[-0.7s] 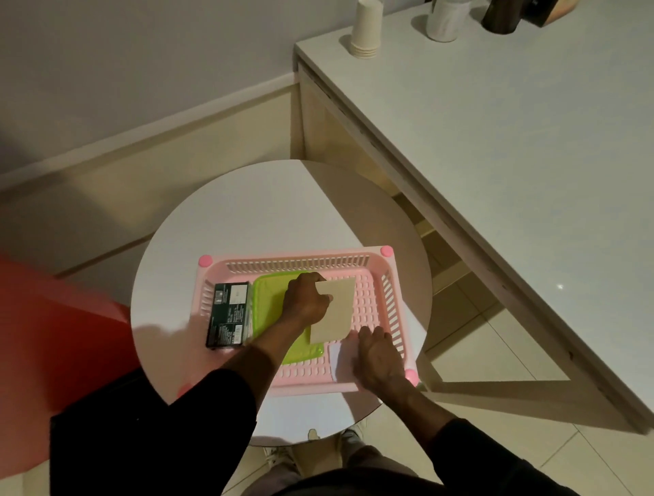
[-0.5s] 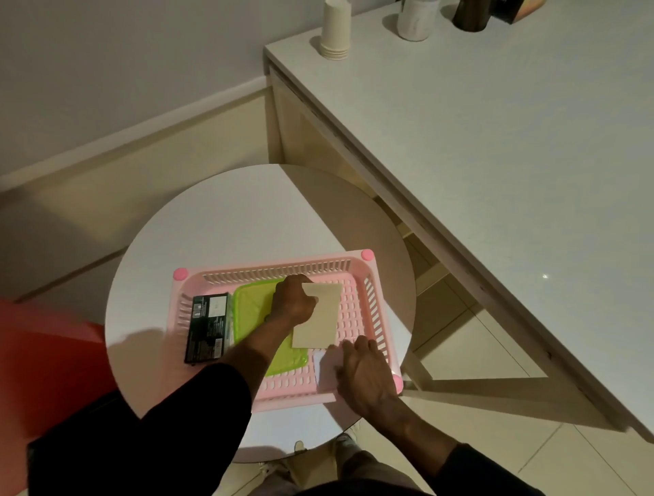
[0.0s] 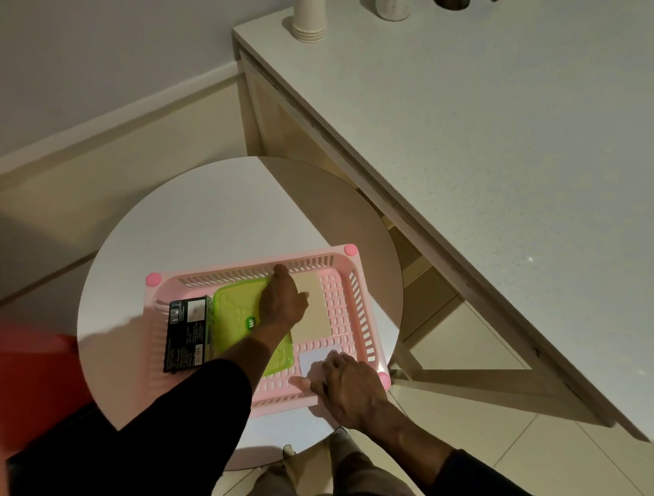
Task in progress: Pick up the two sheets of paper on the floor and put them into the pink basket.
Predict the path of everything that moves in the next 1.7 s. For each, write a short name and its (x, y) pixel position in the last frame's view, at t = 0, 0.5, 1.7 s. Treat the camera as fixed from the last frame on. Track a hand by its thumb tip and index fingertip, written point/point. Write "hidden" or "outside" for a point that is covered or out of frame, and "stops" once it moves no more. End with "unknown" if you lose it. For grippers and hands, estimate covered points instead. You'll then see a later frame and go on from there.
left hand: (308, 295)/(284, 277) (324, 329)/(309, 297) (310, 338)/(294, 308)
right hand: (312, 387)/(320, 375) (310, 384)/(326, 372) (323, 376)/(335, 366)

